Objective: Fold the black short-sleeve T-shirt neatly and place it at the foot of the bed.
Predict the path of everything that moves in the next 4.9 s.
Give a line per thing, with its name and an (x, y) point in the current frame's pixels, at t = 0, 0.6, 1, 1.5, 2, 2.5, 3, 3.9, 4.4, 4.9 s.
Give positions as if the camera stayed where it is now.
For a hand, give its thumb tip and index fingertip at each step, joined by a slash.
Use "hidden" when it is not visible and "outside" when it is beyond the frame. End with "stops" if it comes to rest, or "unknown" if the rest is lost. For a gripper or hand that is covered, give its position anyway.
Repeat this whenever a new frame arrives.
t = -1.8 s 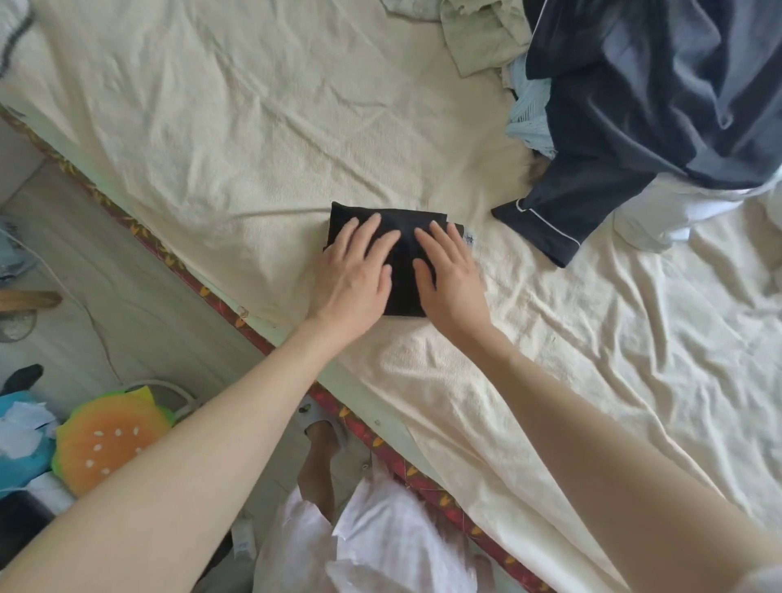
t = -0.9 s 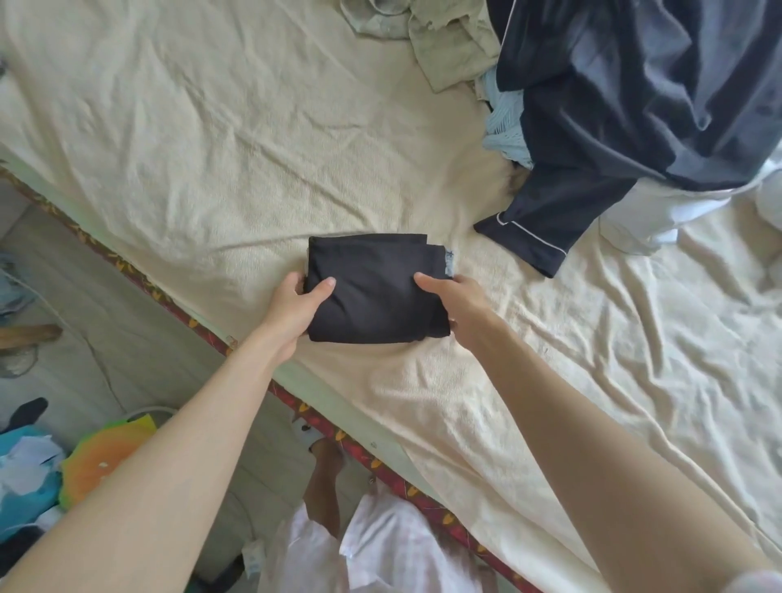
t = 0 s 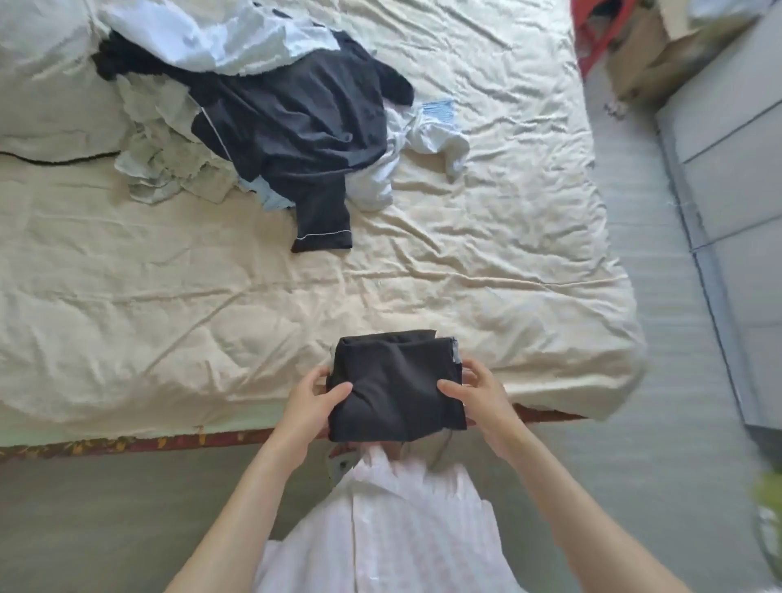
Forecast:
black folded T-shirt: (396, 388) (682, 491) outside outside outside outside (773, 207) (571, 251) (571, 240) (571, 240)
left hand: (349, 379)/(339, 367) (646, 450)/(637, 433) outside outside outside outside (773, 238)/(754, 244) (575, 280)/(563, 292) (661, 254)/(643, 259) outside
right hand: (437, 382)/(442, 365) (735, 525)/(757, 516) outside outside outside outside (778, 174)/(764, 164) (571, 219)/(561, 215) (649, 199)/(621, 196) outside/(780, 330)

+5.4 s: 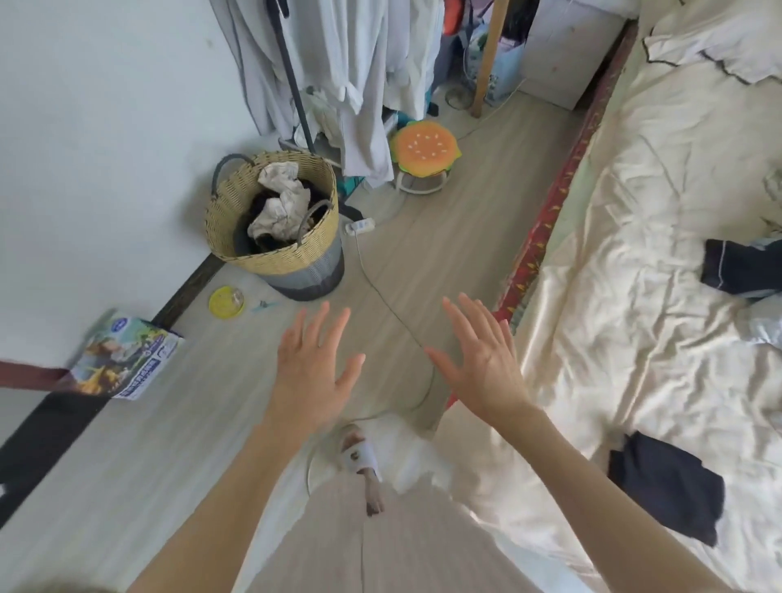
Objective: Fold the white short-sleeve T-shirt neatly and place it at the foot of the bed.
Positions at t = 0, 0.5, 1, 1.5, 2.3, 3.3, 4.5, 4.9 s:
left hand: (359, 356)/(342, 315) (394, 241)/(395, 205) (536, 87)/(552, 59) (619, 34)/(646, 23) outside outside outside outside
right hand: (428, 346)/(446, 297) (466, 243)/(498, 211) (583, 115)/(624, 99) (664, 56)/(710, 57) outside outside outside outside

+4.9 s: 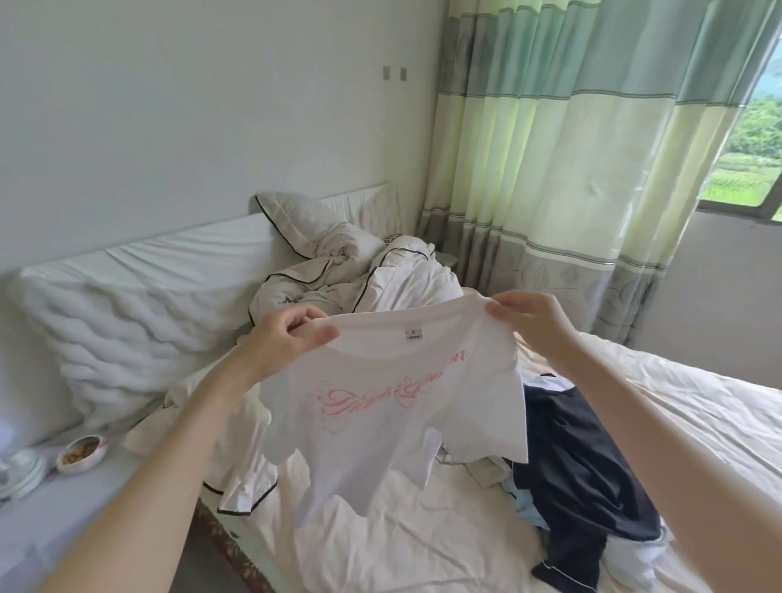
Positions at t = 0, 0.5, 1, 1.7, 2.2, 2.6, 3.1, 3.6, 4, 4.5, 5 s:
white T-shirt with pink lettering: (385, 410) (421, 479) outside outside (430, 545) (420, 535) (413, 545) (409, 533) (407, 538) (407, 545) (411, 548)
left hand: (348, 328)/(332, 328) (331, 356)/(336, 360) (335, 528)/(340, 532) outside (348, 457)/(348, 455) (350, 445)/(340, 449) (348, 457)/(339, 461) (331, 470)/(331, 471) (321, 489)/(316, 489) (317, 517)/(317, 516) (361, 531)/(352, 505)
right hand: (485, 305)/(480, 306) (502, 353)/(510, 355) (553, 467)/(541, 467) (590, 560)/(591, 563) (466, 431)/(478, 443) (443, 428)/(451, 438) (431, 444)/(442, 449) (396, 524)/(395, 505) (380, 540)/(383, 514) (380, 544)/(382, 517) (465, 513)/(470, 503)

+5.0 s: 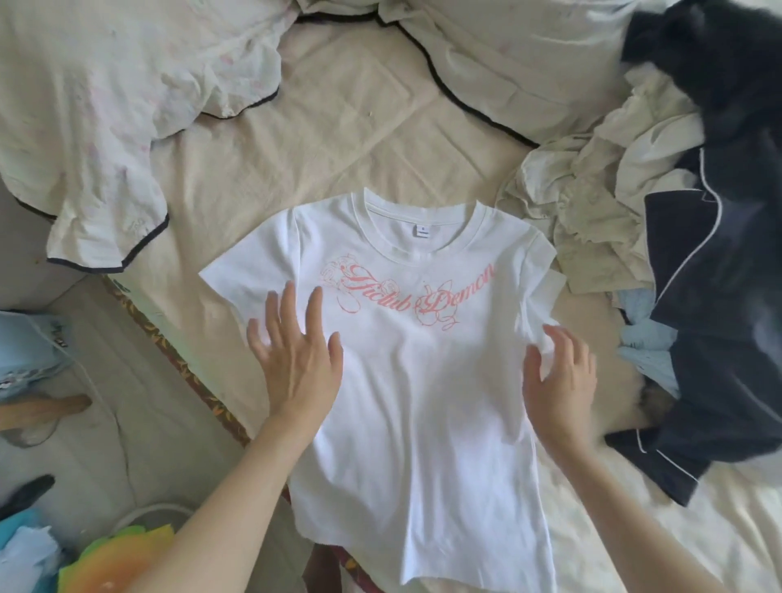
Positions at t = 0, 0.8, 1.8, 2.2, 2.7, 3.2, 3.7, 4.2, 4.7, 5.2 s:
white T-shirt with pink lettering: (413, 385) (420, 382) (421, 380) (420, 382) (415, 374) (410, 380) (414, 396) (414, 403) (414, 403) (417, 393)
left hand: (329, 340)/(313, 296) (432, 358)/(423, 301) (432, 358)/(421, 302) (431, 358)/(422, 301) (306, 405)/(287, 379) (271, 439)/(273, 446) (292, 525)/(287, 540) (269, 568)/(268, 543) (233, 377)/(229, 344) (228, 275)/(224, 290)
right hand: (532, 349)/(546, 329) (577, 333)/(560, 338) (564, 331)/(561, 342) (579, 339)/(576, 349) (542, 455)/(541, 458) (549, 520)/(542, 521) (558, 563)/(552, 577) outside/(576, 577) (360, 430)/(374, 379) (280, 373)/(290, 327)

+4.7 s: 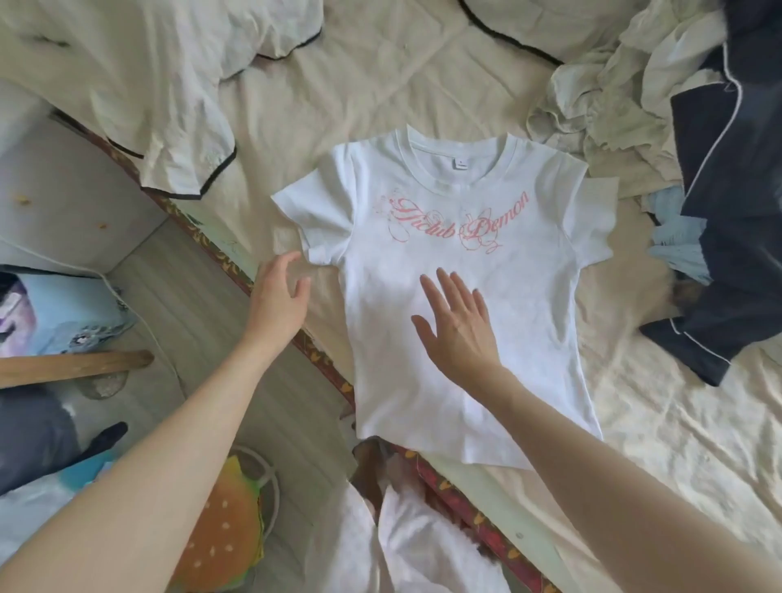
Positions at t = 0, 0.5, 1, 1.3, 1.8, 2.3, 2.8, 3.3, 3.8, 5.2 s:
white T-shirt with pink lettering: (458, 300) (461, 291) (460, 290) (460, 291) (453, 283) (454, 287) (461, 288) (467, 293) (470, 298) (460, 287)
left hand: (305, 270)/(297, 246) (291, 190)/(287, 205) (349, 220)/(350, 217) (361, 251)/(357, 249) (349, 255)/(341, 252) (382, 273)/(384, 241) (483, 290)/(485, 239) (468, 205)/(475, 203) (535, 173)/(515, 155) (470, 338)/(464, 308)
right hand: (416, 311)/(424, 270) (339, 278)/(344, 240) (427, 275)/(437, 253) (385, 208)/(378, 178) (379, 239)/(372, 201) (482, 283)/(489, 255) (596, 238)/(596, 250) (546, 269)/(537, 262) (538, 291)/(547, 261) (546, 377)/(555, 346)

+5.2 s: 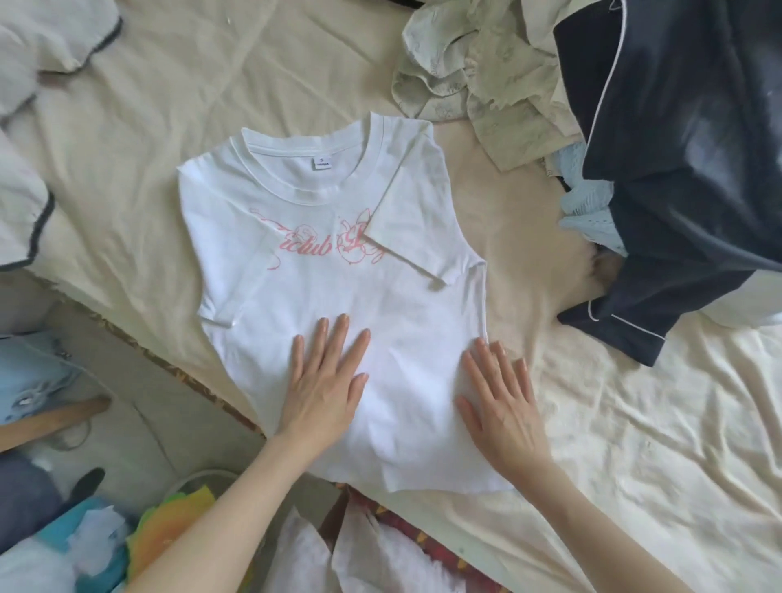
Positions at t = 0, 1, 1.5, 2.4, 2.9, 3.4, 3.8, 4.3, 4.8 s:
white T-shirt with pink lettering: (348, 312) (343, 348) (312, 335) (320, 228) (320, 220) (320, 220) (323, 221) (336, 344) (339, 363)
left hand: (363, 371)/(361, 332) (248, 516)/(251, 523) (165, 453)/(166, 450) (149, 194)/(154, 185) (238, 191)/(227, 146) (236, 324)/(229, 292) (212, 317)/(208, 315) (211, 431)/(215, 422) (214, 435)/(211, 418)
right hand: (463, 393)/(471, 354) (517, 486)/(518, 487) (543, 410)/(542, 411) (438, 140)/(438, 132) (372, 166)/(369, 125) (473, 300)/(472, 266) (470, 274)/(468, 275) (498, 392)/(496, 397) (368, 462)/(351, 424)

